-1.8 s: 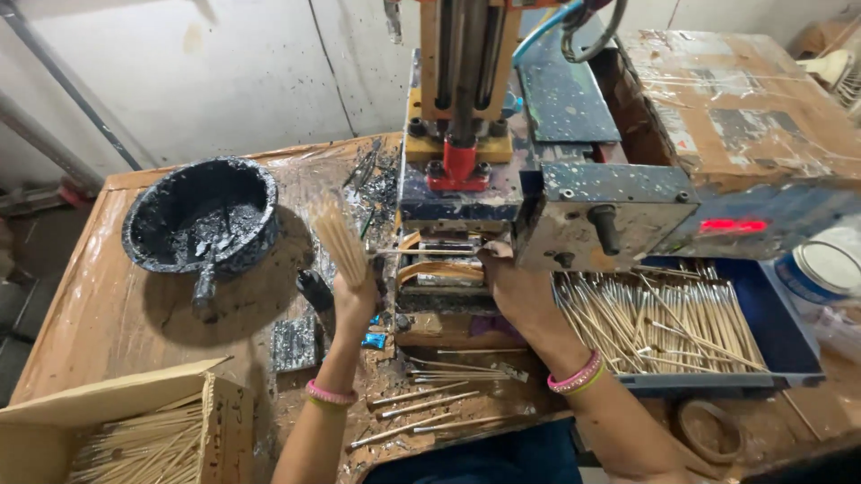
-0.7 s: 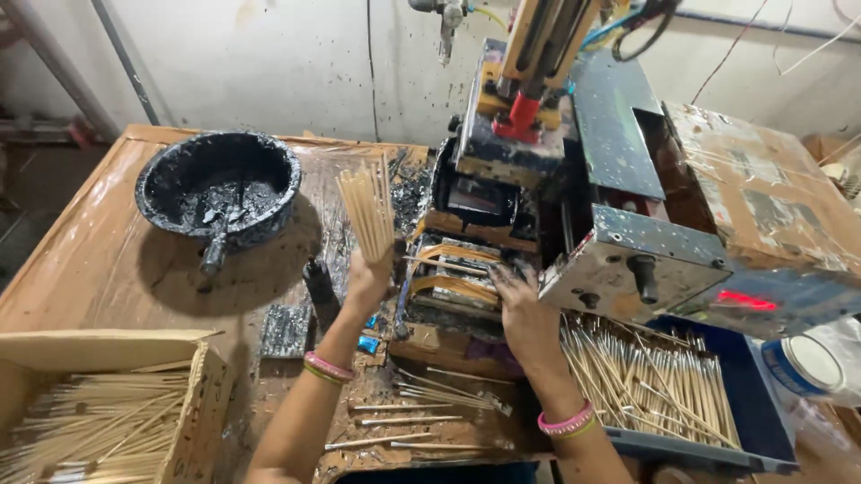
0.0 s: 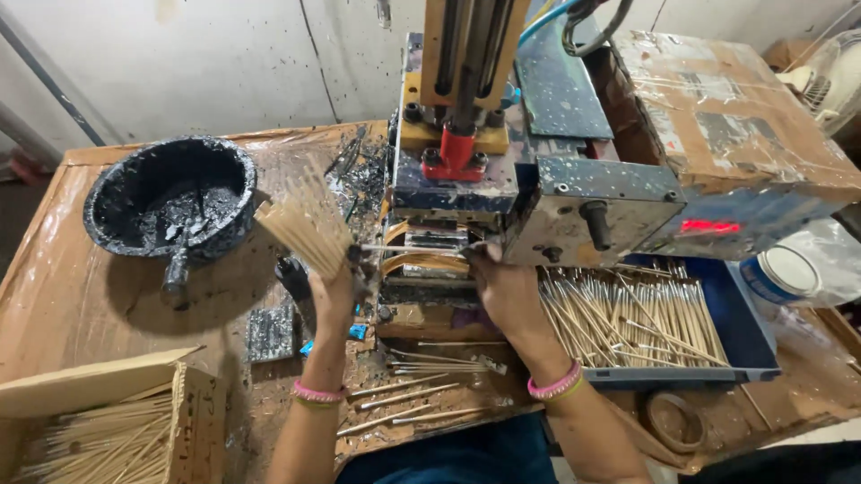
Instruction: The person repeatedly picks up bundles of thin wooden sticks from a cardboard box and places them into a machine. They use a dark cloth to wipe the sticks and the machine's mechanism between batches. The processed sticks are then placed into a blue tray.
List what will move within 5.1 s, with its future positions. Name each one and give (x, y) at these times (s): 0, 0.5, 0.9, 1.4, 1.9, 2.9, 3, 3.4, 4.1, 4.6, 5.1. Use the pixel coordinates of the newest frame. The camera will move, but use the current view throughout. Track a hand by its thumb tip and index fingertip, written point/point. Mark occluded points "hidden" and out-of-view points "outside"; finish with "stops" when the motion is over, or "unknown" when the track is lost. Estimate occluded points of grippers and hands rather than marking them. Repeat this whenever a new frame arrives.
bundle of thin wooden sticks: (304, 238) (415, 358) (307, 223) (338, 209) (305, 265) (333, 204) (332, 204) (331, 211) (417, 365) (327, 197) (328, 215)
pair of thin wooden sticks: hidden (483, 358) (406, 258) (423, 239) (459, 285) hidden hidden hidden hidden hidden hidden
pair of thin wooden sticks: hidden hidden hidden hidden hidden hidden hidden hidden hidden (407, 237) (439, 261)
left hand: (344, 260)/(350, 262) (401, 373)/(408, 367) (342, 254)/(349, 254) (368, 237)/(372, 230) (335, 291)/(337, 283) (357, 233)/(363, 236) (362, 234)/(367, 231) (361, 235)/(367, 246) (379, 383)/(383, 371) (353, 231)/(357, 243) (364, 237)/(367, 239)
right hand: (480, 270)/(473, 258) (536, 354)/(540, 334) (472, 283)/(449, 261) (482, 261)/(468, 239) (521, 308)/(520, 292) (473, 264)/(456, 245) (477, 264)/(465, 243) (476, 255)/(468, 241) (515, 361)/(515, 340) (469, 262)/(446, 237) (483, 265)/(471, 250)

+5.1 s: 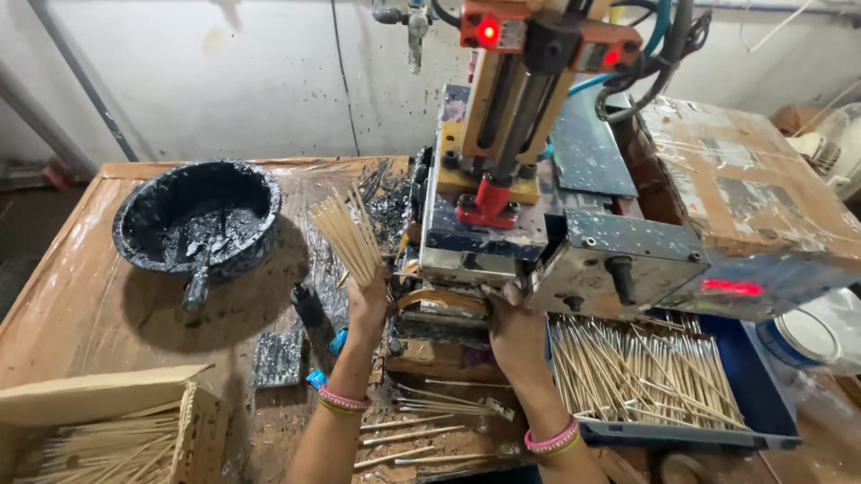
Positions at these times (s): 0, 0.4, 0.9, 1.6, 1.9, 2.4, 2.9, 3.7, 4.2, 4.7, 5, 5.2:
bundle of thin wooden sticks: (348, 242) (315, 287) (413, 366) (353, 234) (355, 236) (301, 337) (343, 260) (347, 242) (319, 347) (330, 238) (352, 239) (353, 241)
pair of thin wooden sticks: (457, 299) (484, 324) hidden hidden hidden hidden hidden hidden hidden hidden hidden hidden
pair of thin wooden sticks: hidden hidden (457, 390) (440, 273) (440, 273) hidden hidden hidden hidden hidden hidden hidden
pair of thin wooden sticks: hidden hidden hidden hidden hidden hidden (430, 309) (436, 275) hidden hidden hidden hidden
pair of thin wooden sticks: hidden hidden hidden hidden hidden hidden hidden hidden hidden (421, 288) (434, 277) (435, 278)
left hand: (382, 267)/(384, 269) (344, 319)/(350, 319) (394, 396)/(408, 381) (384, 263)/(386, 265) (378, 267)/(383, 273) (341, 366)/(349, 363) (364, 294)/(371, 298) (373, 278)/(377, 279) (349, 369)/(354, 365) (357, 277)/(360, 284) (380, 267)/(382, 274) (379, 267)/(382, 273)
right hand: (500, 308)/(489, 291) (542, 362)/(542, 342) (504, 386)/(499, 378) (498, 301)/(487, 281) (496, 290)/(492, 286) (567, 399)/(578, 380) (500, 340)/(478, 314) (491, 293)/(487, 287) (569, 412)/(575, 390) (487, 320)/(466, 294) (492, 310)/(480, 286) (491, 306)/(480, 287)

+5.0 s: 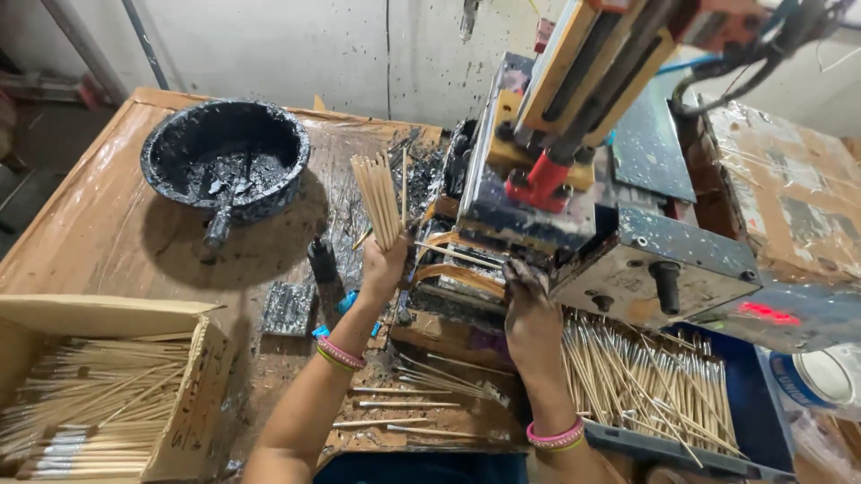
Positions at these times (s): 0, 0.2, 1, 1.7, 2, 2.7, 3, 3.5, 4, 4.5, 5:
bundle of thin wooden sticks: (381, 204) (382, 207) (342, 351) (382, 193) (385, 197) (295, 291) (435, 329) (385, 192) (385, 197) (309, 286) (387, 241)
pair of thin wooden sticks: hidden hidden hidden hidden hidden hidden (475, 359) (453, 249) (457, 252) hidden hidden
left hand: (405, 237)/(406, 244) (405, 236)/(406, 243) (354, 370)/(362, 363) (405, 233)/(412, 227) (409, 234)/(411, 243) (328, 322)/(337, 315) (411, 360)/(428, 349) (405, 230)/(406, 238) (404, 234)/(407, 241) (340, 311)/(351, 316) (389, 286)/(398, 285)
right hand: (517, 296)/(508, 270) (516, 292)/(507, 271) (548, 391)/(556, 364) (510, 293)/(503, 266) (514, 290)/(505, 266) (605, 405)/(613, 390) (517, 362)/(515, 352) (507, 292)/(495, 265) (511, 285)/(509, 273) (615, 415)/(621, 402) (508, 330)/(498, 309)

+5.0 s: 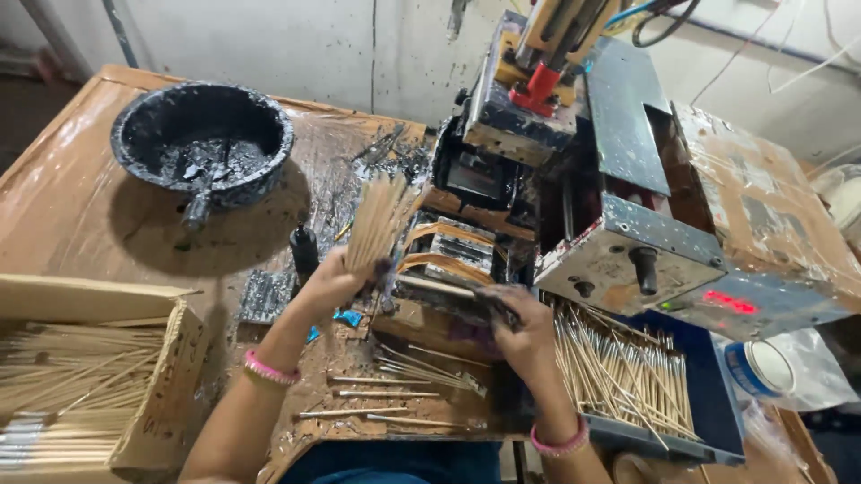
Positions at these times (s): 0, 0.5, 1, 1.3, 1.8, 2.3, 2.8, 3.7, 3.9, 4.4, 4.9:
bundle of thin wooden sticks: (377, 226) (378, 178) (348, 293) (296, 336) (365, 211) (376, 180) (328, 228) (381, 175) (380, 179) (360, 205) (335, 336)
pair of thin wooden sticks: (436, 286) (450, 237) (452, 274) hidden hidden hidden hidden hidden hidden hidden hidden
pair of thin wooden sticks: hidden hidden hidden hidden (429, 275) (449, 236) (479, 280) hidden hidden hidden hidden
left hand: (378, 271)/(387, 271) (394, 218)/(403, 214) (346, 312)/(353, 301) (313, 356)/(320, 349) (371, 253)/(378, 255) (399, 218)/(402, 223) (347, 258)/(356, 257) (391, 219)/(394, 227) (396, 217)/(399, 224) (375, 239)/(379, 249) (331, 362)/(336, 361)
right hand: (497, 314)/(487, 294) (502, 273)/(493, 249) (512, 308)/(510, 289) (566, 388)/(577, 374) (492, 304)/(481, 284) (505, 277)/(494, 250) (534, 322)/(537, 306) (493, 276)/(477, 249) (497, 276)/(489, 250) (488, 270)/(484, 259) (534, 384)/(541, 364)

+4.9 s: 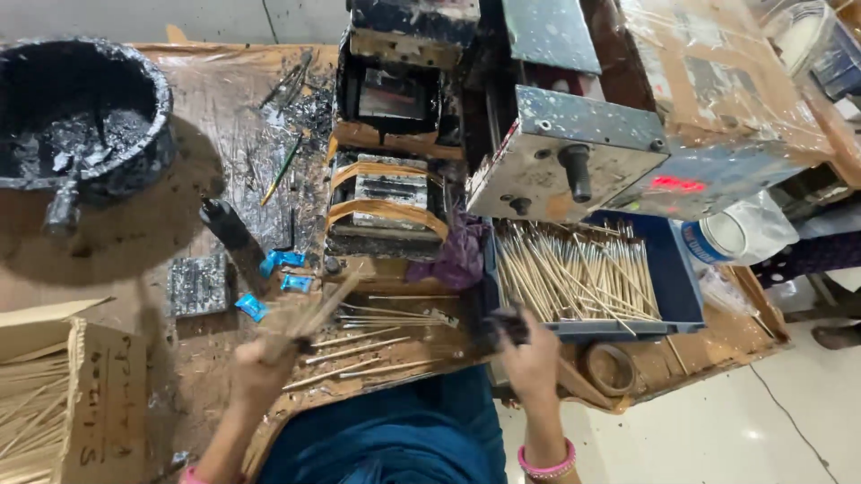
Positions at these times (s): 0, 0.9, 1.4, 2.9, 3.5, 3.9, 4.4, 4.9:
bundle of thin wooden sticks: (289, 323) (288, 147) (268, 183) (282, 138) (236, 335) (329, 274) (286, 148) (278, 160)
pair of thin wooden sticks: hidden hidden hidden hidden hidden (396, 300) (375, 198) (376, 195)
left hand: (292, 350)/(297, 347) (319, 185)/(326, 199) (296, 219)/(305, 225) (313, 184)/(317, 193) (267, 345)/(272, 337) (324, 308)/(324, 313) (318, 195)/(326, 196) (310, 204)/(317, 206)
right hand: (498, 326)/(502, 304) (434, 227)/(419, 202) (442, 231)/(441, 222) (436, 221)/(427, 202) (530, 322)/(543, 299) (455, 298)/(446, 286) (434, 230)/(419, 206) (432, 219)/(428, 205)

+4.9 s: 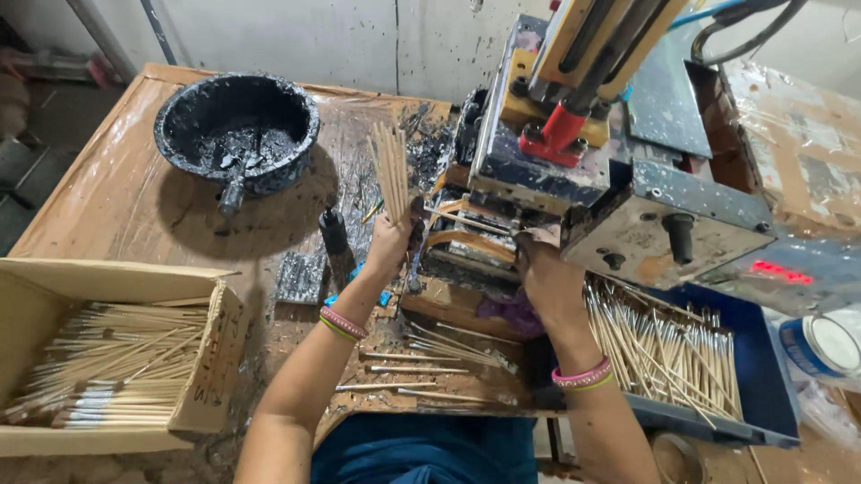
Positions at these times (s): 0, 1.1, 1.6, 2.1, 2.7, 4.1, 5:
bundle of thin wooden sticks: (391, 177) (404, 169) (409, 169) (310, 303) (384, 178) (464, 330) (403, 174)
pair of thin wooden sticks: hidden hidden hidden hidden hidden (494, 334) (473, 225)
left hand: (408, 219)/(413, 222) (418, 205)/(419, 219) (423, 209)/(424, 221) (327, 320)/(338, 318) (400, 218)/(402, 234) (430, 332)/(435, 328) (419, 205)/(423, 219)
right hand: (521, 253)/(519, 239) (520, 259)/(509, 233) (533, 258)/(527, 241) (584, 361)/(594, 345) (521, 276)/(504, 247) (539, 341)/(537, 325) (526, 258)/(518, 241)

